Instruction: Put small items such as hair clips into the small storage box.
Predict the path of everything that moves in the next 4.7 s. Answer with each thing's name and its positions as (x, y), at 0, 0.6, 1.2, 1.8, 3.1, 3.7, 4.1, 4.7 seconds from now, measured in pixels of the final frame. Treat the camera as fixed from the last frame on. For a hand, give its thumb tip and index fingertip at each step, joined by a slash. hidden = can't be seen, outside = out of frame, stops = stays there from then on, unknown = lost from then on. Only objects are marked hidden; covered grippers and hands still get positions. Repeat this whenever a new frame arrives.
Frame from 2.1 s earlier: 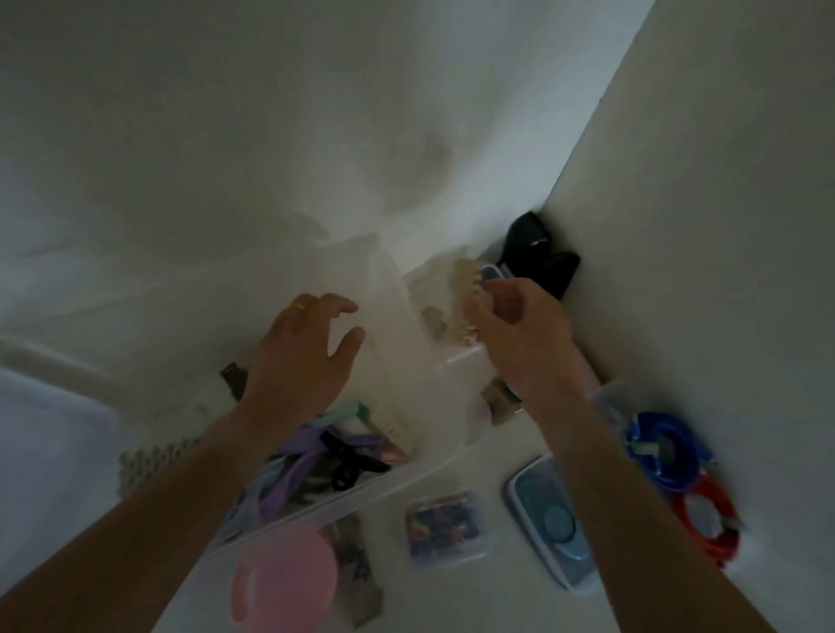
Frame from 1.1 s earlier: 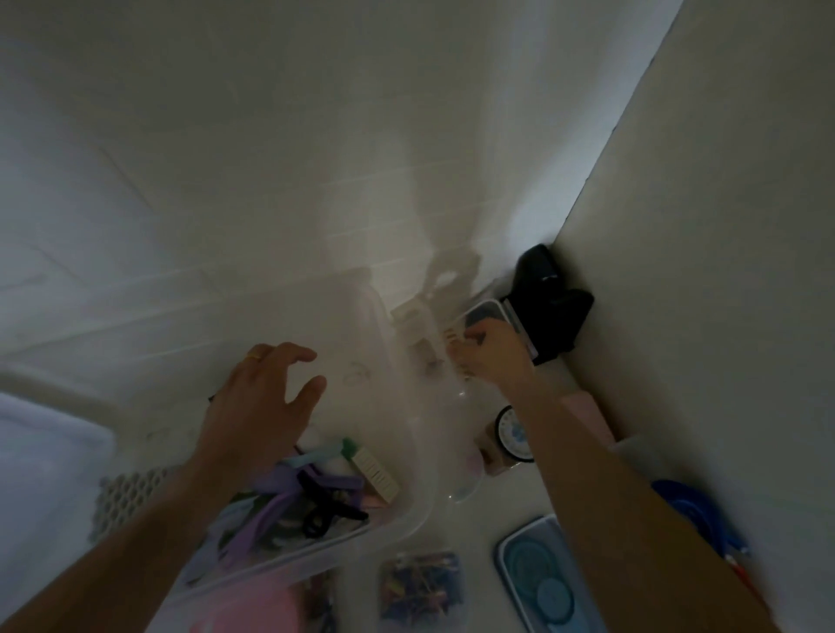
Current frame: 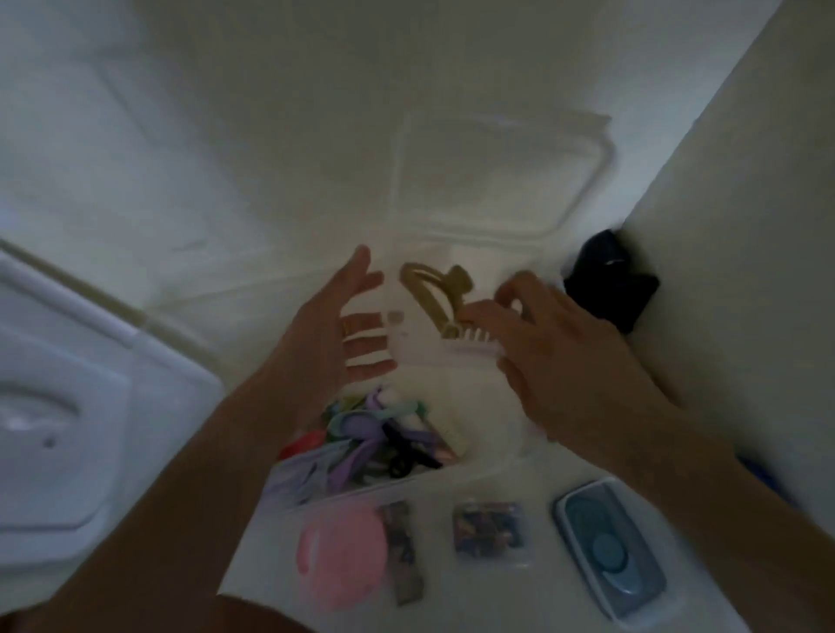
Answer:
small clear hinged storage box: (457, 311) (213, 376) (184, 395) (185, 429) (148, 397) (145, 409) (165, 426) (141, 448)
cream claw hair clip: (475, 335) (252, 388) (221, 410) (226, 446) (186, 423) (185, 432) (205, 448) hidden
tan looped claw hair clip: (436, 296) (184, 388) (158, 404) (188, 436) (104, 427) (102, 437) (129, 447) (138, 467)
black claw hair clip: (407, 452) (407, 452) (356, 373) (239, 393) (174, 381) (173, 391) (197, 403) hidden
dark brown rectangular hair clip: (314, 362) (314, 362) (314, 362) (314, 362) (314, 362) (280, 365) (237, 368) (180, 413)
left hand: (373, 257)/(397, 286) (141, 330)/(188, 354) (117, 342)/(164, 365) (183, 373)/(193, 381) (38, 348)/(127, 375) (43, 352)/(126, 382) (72, 361)/(152, 391) (93, 367)/(169, 395)
right hand: (520, 360)/(473, 321) (386, 393)/(373, 392) (313, 407)/(355, 348) (247, 420)/(223, 393) (316, 387)/(301, 384) (292, 394)/(299, 404) (247, 390)/(227, 351) (172, 415)/(175, 399)

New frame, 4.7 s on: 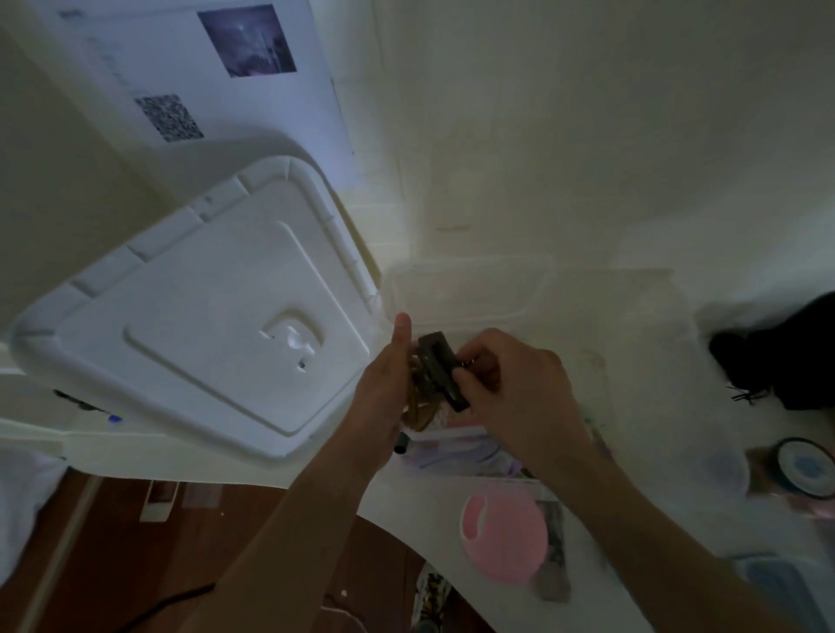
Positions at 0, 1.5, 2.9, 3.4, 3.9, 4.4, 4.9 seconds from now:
small clear hinged storage box: (450, 392) (414, 334) (445, 331) (449, 331) (447, 326) (448, 327) (473, 343)
cream claw hair clip: hidden (439, 342) (466, 342) (468, 343) (467, 341) (466, 341) (493, 358)
black claw hair clip: hidden (425, 313) (452, 310) (457, 311) (453, 310) (455, 310) (485, 324)
dark brown rectangular hair clip: (441, 369) (385, 343) (415, 338) (417, 339) (413, 341) (415, 338) (444, 350)
purple hairbrush: hidden (553, 406) (469, 400) (476, 401) (549, 362) (625, 355) (631, 341)
light teal comb: hidden hidden (449, 400) (460, 402) (529, 359) (600, 331) (614, 312)
red lint roller: (472, 416) (472, 416) (472, 416) (472, 416) (495, 387) (568, 364) (568, 364)
left hand: (408, 316)/(443, 352) (384, 304)/(386, 310) (415, 301)/(415, 308) (418, 300)/(418, 308) (415, 299)/(415, 307) (416, 296)/(414, 306) (447, 307)/(445, 317)
right hand: (456, 370)/(459, 357) (565, 417)/(551, 387) (472, 418)/(471, 390) (477, 412)/(488, 409) (535, 381)/(537, 386) (603, 365)/(613, 367) (615, 342)/(634, 349)

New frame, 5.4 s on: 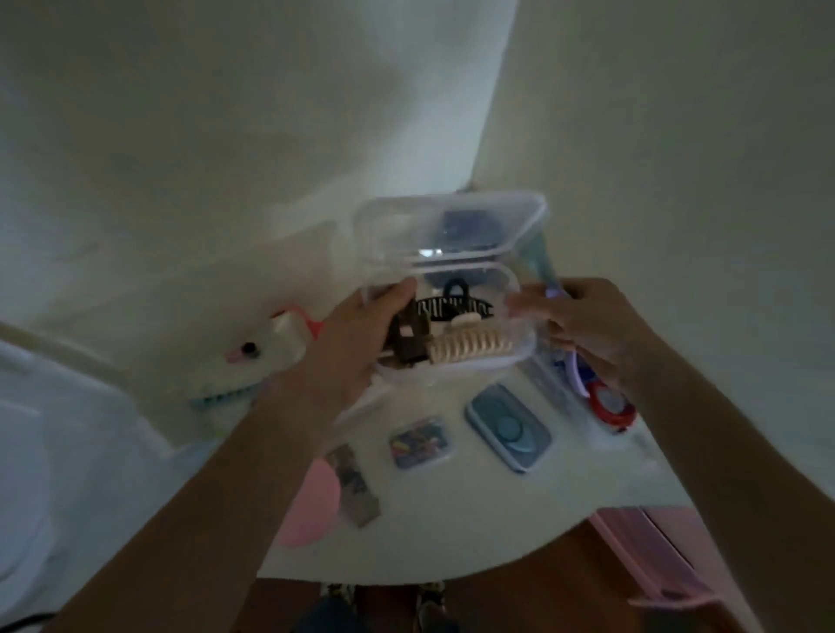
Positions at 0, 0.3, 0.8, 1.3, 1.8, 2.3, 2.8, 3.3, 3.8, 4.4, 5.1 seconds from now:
small clear hinged storage box: (451, 324) (534, 460) (475, 520) (483, 498) (479, 494) stops
cream claw hair clip: (470, 343) (542, 480) (486, 512) (494, 493) stops
black claw hair clip: (454, 305) (544, 440) (507, 456) (480, 469) (480, 463) hidden hidden hidden hidden hidden hidden
dark brown rectangular hair clip: (408, 334) (495, 465) (451, 524) (454, 499) (454, 495) (453, 499) stops
purple hairbrush: (569, 350) (635, 516) (536, 484) (572, 469) (565, 447) (402, 496) (369, 465) (355, 474) (367, 466) (372, 477) (377, 489)
light teal comb: (539, 261) (628, 440) (529, 457) (558, 434) (555, 400) (377, 431) (366, 446) (375, 460) stops
slim clear case of small items: (352, 486) (352, 486) (352, 486) (352, 486) (352, 486) (352, 486) (352, 486) (352, 486) (352, 486) (352, 480) (521, 398)
left hand: (418, 281)/(421, 298) (536, 414)/(512, 420) (445, 488)/(446, 505) (437, 466)/(438, 485) (437, 461)/(441, 491) (379, 519)/(375, 517) (293, 559)/(305, 495) (247, 541)/(247, 526) (252, 448)/(241, 421) (289, 446)/(287, 417) (486, 379)/(493, 384)
right hand: (511, 309)/(514, 311) (585, 456)/(594, 466) (523, 478)/(525, 490) (552, 470)/(559, 451) (563, 424)/(556, 442) (397, 469)/(385, 496) (367, 468)/(376, 481) (334, 490)/(339, 477) (337, 521)/(343, 502) (362, 540)/(369, 525) (538, 433)/(536, 415)

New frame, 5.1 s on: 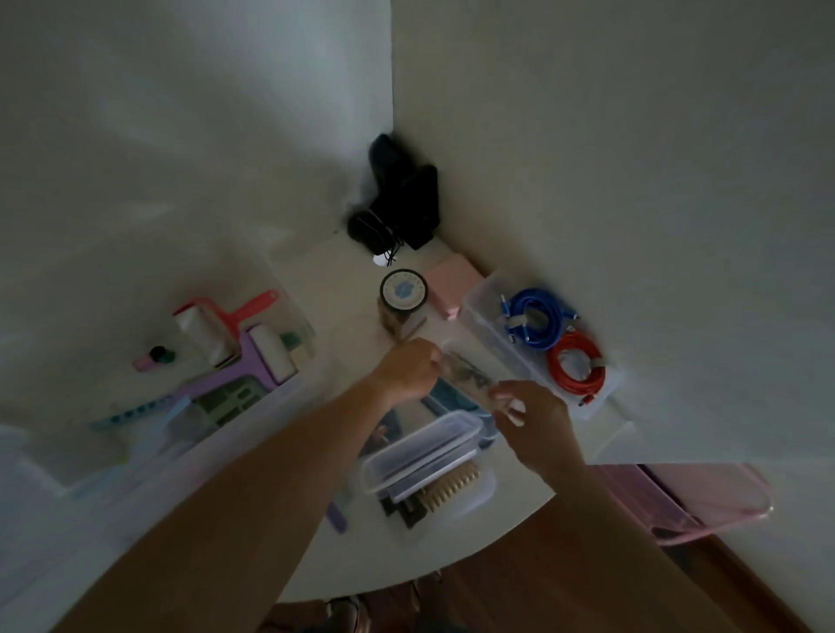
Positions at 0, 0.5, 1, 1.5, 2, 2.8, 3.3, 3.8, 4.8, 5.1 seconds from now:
small pink bottle with black cap: (147, 360) (147, 360) (147, 360) (147, 360) (117, 362) (39, 366) outside outside outside (49, 374)
small green bottle with black cap: (163, 355) (163, 355) (163, 355) (163, 355) (145, 352) (106, 344) (80, 390) (7, 436) outside (137, 351)
small pale bottle with black cap: hidden hidden (113, 535) (113, 535) (113, 535) (113, 535) (113, 535) (113, 535) (33, 481) (106, 360)
left hand: (428, 361)/(440, 365) (396, 352)/(409, 338) (113, 428)/(93, 410) (136, 382)/(143, 371) (141, 371)/(149, 359) (35, 388)/(22, 356) outside outside outside (51, 385)/(38, 365)
right hand: (494, 416)/(490, 396) (480, 375)/(477, 359) (220, 350)/(210, 316) (228, 303)/(229, 303) (191, 334)/(174, 315) (37, 377)/(53, 373) outside/(8, 427) outside/(6, 483) (22, 493)/(2, 489) (102, 381)/(106, 346)

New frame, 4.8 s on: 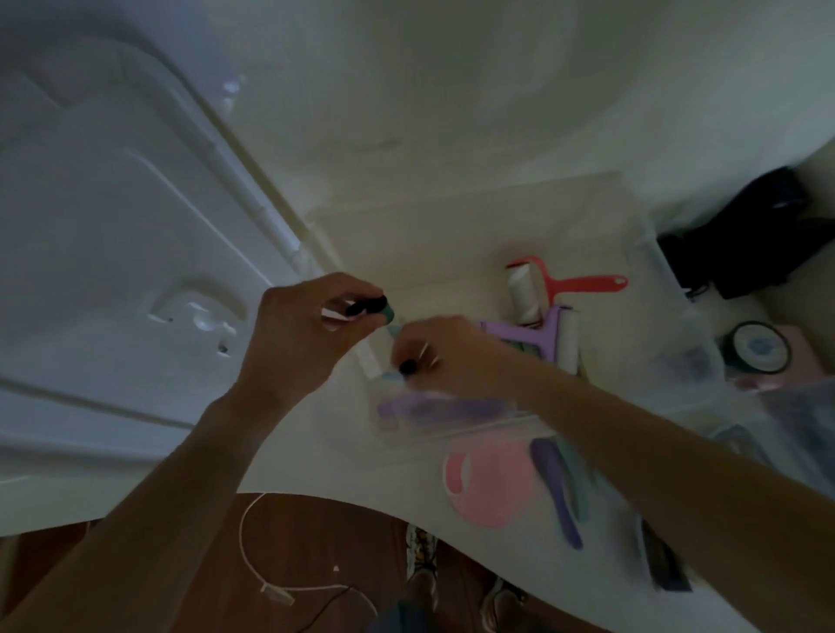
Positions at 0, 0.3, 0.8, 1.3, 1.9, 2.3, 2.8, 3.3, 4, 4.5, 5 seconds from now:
small pink bottle with black cap: (357, 308) (540, 299) (805, 399) outside outside outside outside outside (815, 567) outside outside
small green bottle with black cap: (382, 309) (555, 301) (787, 390) outside outside outside outside outside (813, 553) outside outside
small pale bottle with black cap: (410, 367) (583, 307) outside outside outside hidden hidden hidden outside outside outside
small pink zippered box: (793, 359) (793, 359) (793, 359) (793, 359) (793, 359) (805, 364) outside outside outside outside outside
left hand: (384, 315)/(380, 294) (558, 313)/(558, 292) (801, 409)/(803, 379) outside outside (797, 403)/(788, 354) (829, 369)/outside outside outside outside outside
right hand: (411, 376)/(399, 364) (593, 328)/(594, 297) outside outside outside outside outside (829, 572)/outside (799, 563)/outside outside outside

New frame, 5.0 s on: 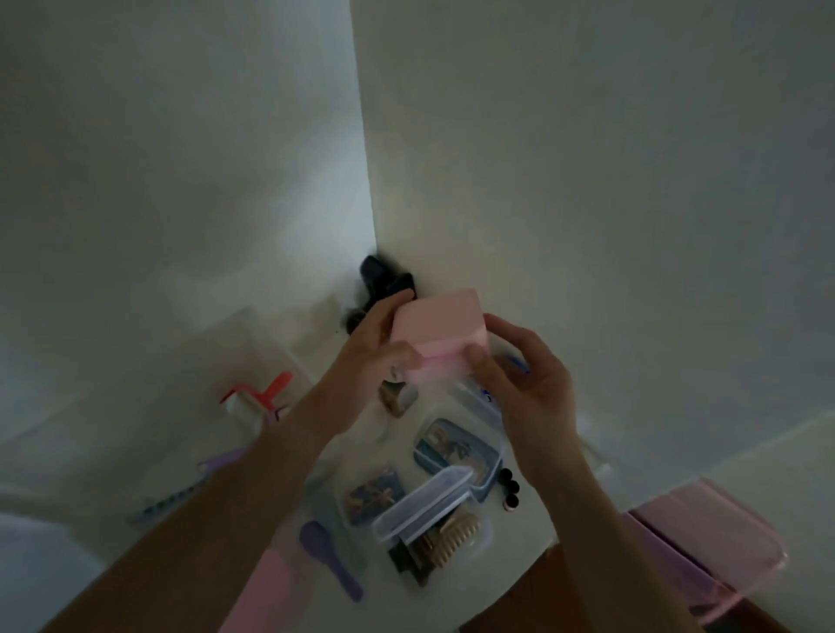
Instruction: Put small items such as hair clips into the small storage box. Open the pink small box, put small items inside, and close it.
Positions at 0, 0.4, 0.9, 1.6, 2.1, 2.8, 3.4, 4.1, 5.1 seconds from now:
small pink zippered box: (440, 333) (418, 341) (402, 321) (385, 344) (372, 355) (355, 351) (386, 357) (417, 386) (450, 391)
left hand: (427, 358)/(420, 296) (395, 314)/(412, 305) (405, 313)/(367, 308) (357, 332)/(367, 315) (372, 346)/(370, 331) (345, 352)/(348, 333) (383, 392)/(360, 341) (411, 458)/(373, 328) (449, 449)/(423, 354)
right hand: (472, 354)/(482, 322) (415, 379)/(457, 306) (421, 363)/(439, 348) (441, 352)/(443, 345) (432, 349)/(434, 344) (415, 350)/(414, 340) (403, 394)/(399, 330) (422, 282)/(426, 323) (495, 484)/(507, 474)

